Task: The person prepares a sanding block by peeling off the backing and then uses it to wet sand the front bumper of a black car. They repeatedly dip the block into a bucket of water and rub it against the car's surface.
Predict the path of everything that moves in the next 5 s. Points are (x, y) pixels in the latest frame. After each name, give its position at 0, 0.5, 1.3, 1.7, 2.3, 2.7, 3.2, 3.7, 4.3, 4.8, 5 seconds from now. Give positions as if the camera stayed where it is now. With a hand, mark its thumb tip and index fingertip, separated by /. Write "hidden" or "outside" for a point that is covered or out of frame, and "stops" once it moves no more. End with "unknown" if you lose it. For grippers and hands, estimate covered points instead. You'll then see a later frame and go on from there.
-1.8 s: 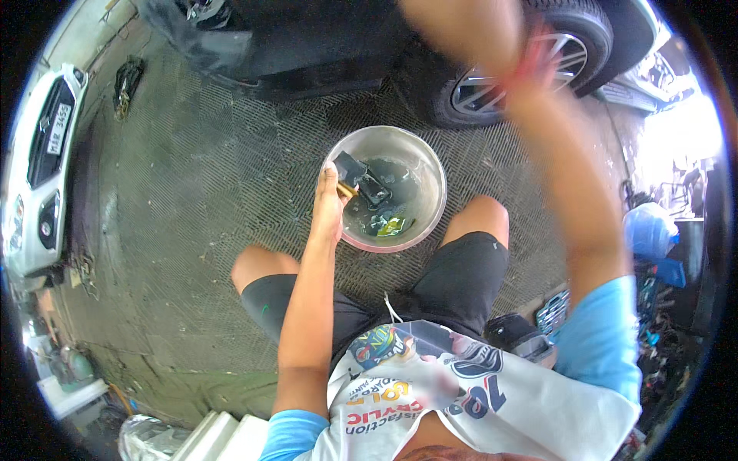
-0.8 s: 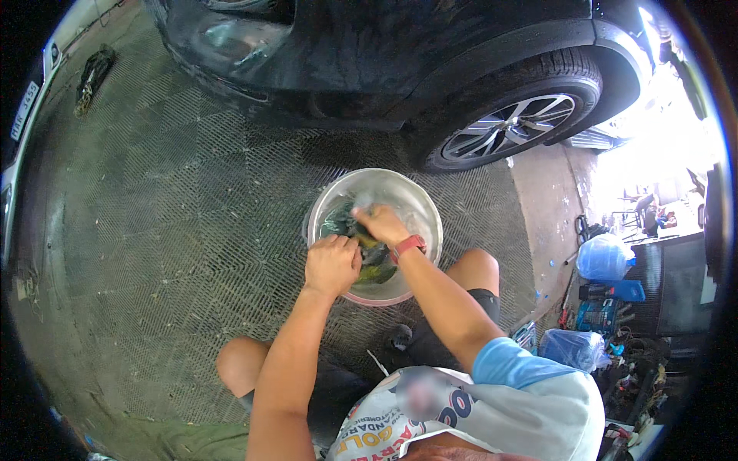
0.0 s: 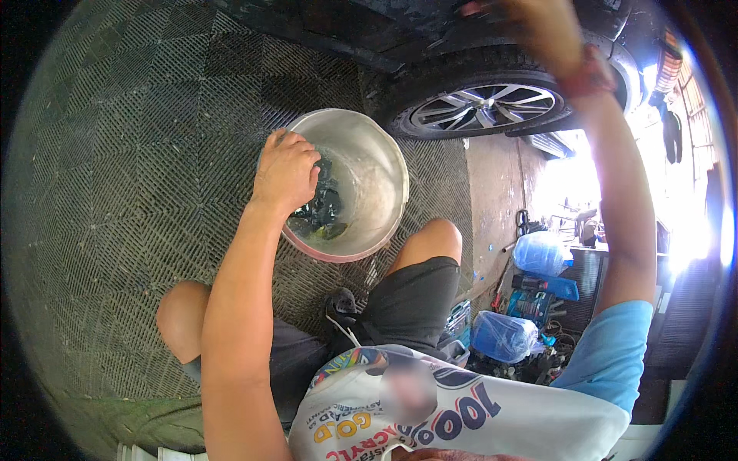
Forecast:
yellow sanding block with black sandpaper: (490, 14) (407, 25) (362, 49) (370, 27) (379, 104) (349, 139) (322, 174) outside (391, 48) (294, 39) (334, 56)
left hand: (311, 168)/(312, 157) (309, 164)/(311, 158) (313, 165)/(316, 162) (313, 163)/(316, 159) (308, 168)/(311, 162) (320, 178)/(312, 181) (292, 179)/(290, 175) (296, 180)/(301, 171) (305, 176)/(309, 173) (305, 172)/(309, 168) (308, 175)/(312, 166)
right hand: (476, 4)/outside (413, 16)/(413, 6) (361, 28)/(353, 23) (339, 24)/(355, 1) (376, 109)/(377, 94) (311, 186)/(310, 186) (322, 159)/(314, 151) (395, 21)/outside (373, 81)/(344, 41) (277, 81)/(264, 37) (317, 91)/(306, 48)

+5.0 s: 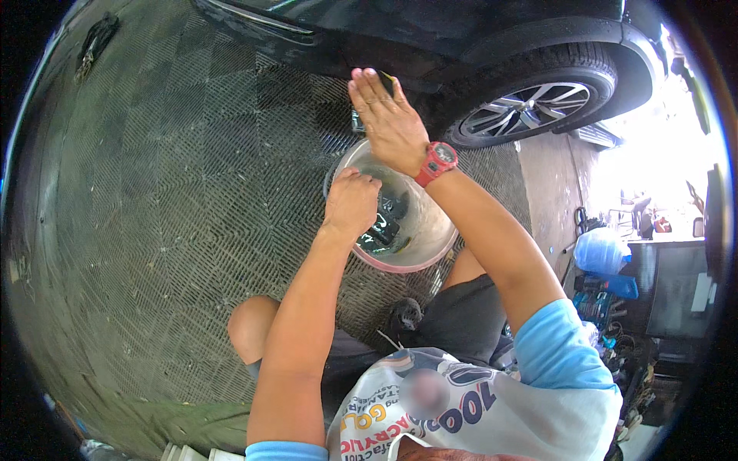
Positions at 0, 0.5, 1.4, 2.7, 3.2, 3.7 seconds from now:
translucent white plastic bucket: (393, 206) (396, 201) (389, 203) (368, 202) (376, 205) (401, 200)
yellow sanding block with black sandpaper: (382, 85) (443, 106) (398, 152) (393, 92) (366, 174) hidden
left hand: (372, 194)/(375, 186) (374, 200)/(378, 192) (365, 203)/(359, 199) (334, 210)/(327, 199) (349, 213)/(341, 207) (383, 200)/(365, 191)
right hand: (372, 118)/(355, 80) (424, 134)/(432, 91) (400, 144)/(388, 133) (410, 94)/(399, 87) (375, 169)/(367, 156) (387, 181)/(380, 183)

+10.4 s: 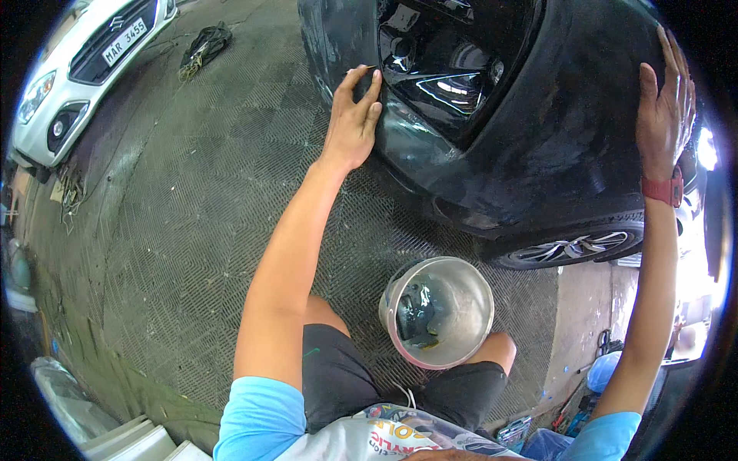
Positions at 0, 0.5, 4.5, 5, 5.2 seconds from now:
yellow sanding block with black sandpaper: (363, 84) (352, 30) (497, 246) (433, 215) (405, 202)
left hand: (380, 96)/(379, 67) (368, 50)/(376, 21) (464, 223)/(489, 213) (367, 171)/(363, 167) (415, 191)/(381, 189)

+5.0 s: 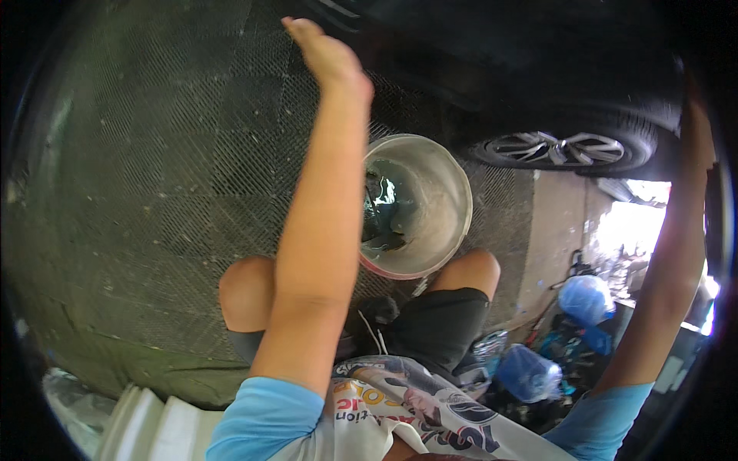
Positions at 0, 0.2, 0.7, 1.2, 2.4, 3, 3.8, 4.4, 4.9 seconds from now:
translucent white plastic bucket: (406, 206) (406, 206) (406, 206) (406, 206) (390, 200) (329, 190) (279, 136) (262, 135) (290, 134)
yellow sanding block with black sandpaper: (397, 80) (358, 64) (414, 89) (463, 118) hidden (347, 189) outside (234, 149) (232, 156)
left hand: (306, 29)/(306, 32) (371, 45)/(327, 52) (388, 177)/(386, 160) (347, 229)/(340, 192) (334, 178)/(340, 141) (295, 143)/(316, 114) (232, 94)/(248, 71) (238, 131)/(245, 118) (236, 173)/(237, 162)

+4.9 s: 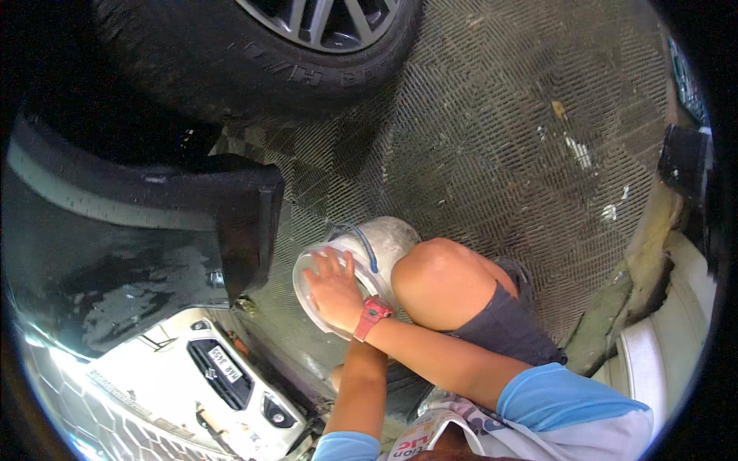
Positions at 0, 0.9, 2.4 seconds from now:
translucent white plastic bucket: (352, 274) (353, 288) (299, 354)
yellow sanding block with black sandpaper: (360, 312) (370, 313) (169, 305)
left hand: (388, 294)/(384, 284) (370, 301)/(368, 284) (177, 295)/(159, 301)
right hand: (317, 290)/(309, 271) (334, 265)/(323, 255) (66, 353)/(49, 332)

